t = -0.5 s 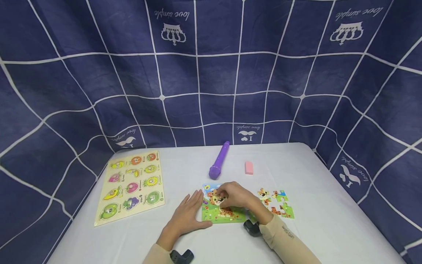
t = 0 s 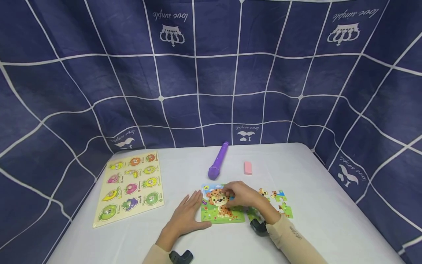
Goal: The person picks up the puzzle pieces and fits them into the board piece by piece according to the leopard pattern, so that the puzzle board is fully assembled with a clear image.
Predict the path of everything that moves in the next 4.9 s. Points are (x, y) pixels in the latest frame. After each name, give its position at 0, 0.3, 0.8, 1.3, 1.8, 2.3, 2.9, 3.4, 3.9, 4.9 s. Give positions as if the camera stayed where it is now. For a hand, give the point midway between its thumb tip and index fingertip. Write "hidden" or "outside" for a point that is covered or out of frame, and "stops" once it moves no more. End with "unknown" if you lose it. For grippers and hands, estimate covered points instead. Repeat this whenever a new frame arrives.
right hand: (222, 203) (231, 201) (247, 200) (259, 198) (265, 199) (264, 200) (265, 199) (266, 200) (265, 200) (264, 197)

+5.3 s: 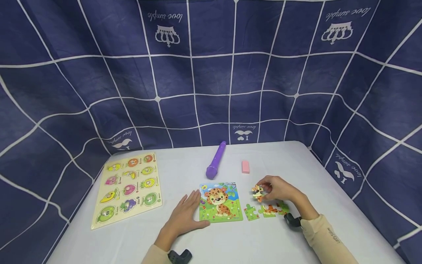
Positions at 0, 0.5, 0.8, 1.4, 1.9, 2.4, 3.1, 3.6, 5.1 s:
puzzle piece with leopard face: (258, 193) (251, 193) (240, 195) (223, 199) (220, 200) stops
right hand: (259, 195) (251, 196) (240, 198) (224, 202) (219, 202) (218, 203) stops

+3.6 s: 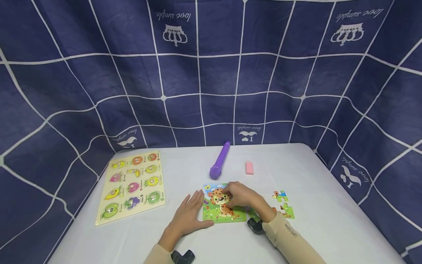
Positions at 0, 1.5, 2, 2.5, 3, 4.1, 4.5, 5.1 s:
right hand: (222, 204) (219, 204) (219, 204) (221, 203) (223, 202) (267, 197) (282, 197) (285, 201)

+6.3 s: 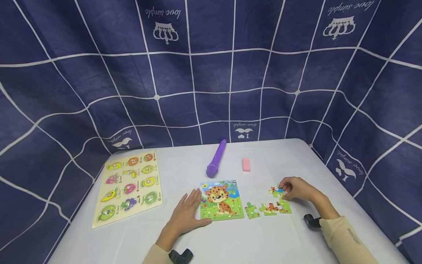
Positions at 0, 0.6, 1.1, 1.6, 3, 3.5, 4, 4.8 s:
blue and green puzzle piece with orange tab: (278, 192) (277, 192) (277, 193) (278, 193) (259, 191) (242, 192) (232, 196) (234, 197)
right hand: (281, 197) (282, 197) (281, 197) (282, 198) (263, 195) (245, 196) (233, 199) (232, 202)

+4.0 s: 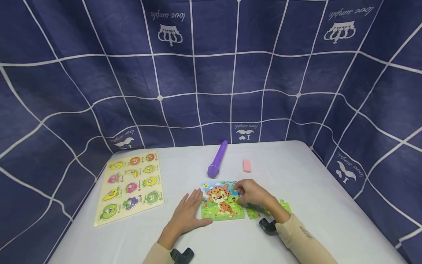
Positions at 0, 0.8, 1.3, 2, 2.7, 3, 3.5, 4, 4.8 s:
right hand: (234, 199) (233, 202) (233, 201) (237, 200) (245, 201) (248, 204) (251, 213) (253, 215) (254, 215)

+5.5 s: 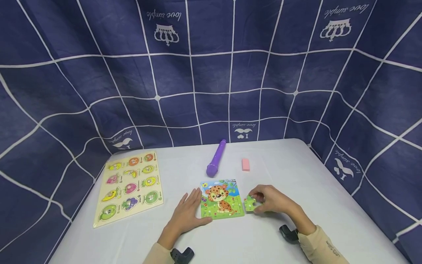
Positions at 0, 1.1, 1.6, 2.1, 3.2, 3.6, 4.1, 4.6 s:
green grass corner puzzle piece: (250, 204) (235, 203) (219, 206) (211, 208) (208, 210) stops
right hand: (251, 208) (237, 205) (219, 208) (211, 211) (208, 211) (208, 212) (208, 213) (214, 210)

